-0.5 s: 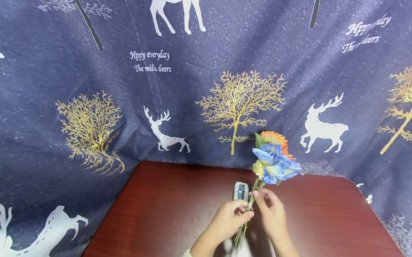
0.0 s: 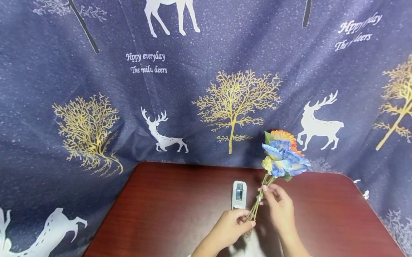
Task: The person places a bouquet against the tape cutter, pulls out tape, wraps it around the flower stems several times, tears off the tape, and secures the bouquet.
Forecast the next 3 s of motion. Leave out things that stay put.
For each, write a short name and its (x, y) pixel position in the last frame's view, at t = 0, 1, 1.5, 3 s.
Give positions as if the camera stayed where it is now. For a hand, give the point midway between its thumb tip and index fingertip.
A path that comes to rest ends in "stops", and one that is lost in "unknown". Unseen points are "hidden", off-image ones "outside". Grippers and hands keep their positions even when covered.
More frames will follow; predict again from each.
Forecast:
artificial flower bouquet: (276, 167) (271, 180) (269, 183) (267, 184)
left hand: (255, 223) (249, 230) (247, 234) (243, 231)
right hand: (264, 187) (261, 201) (258, 205) (255, 207)

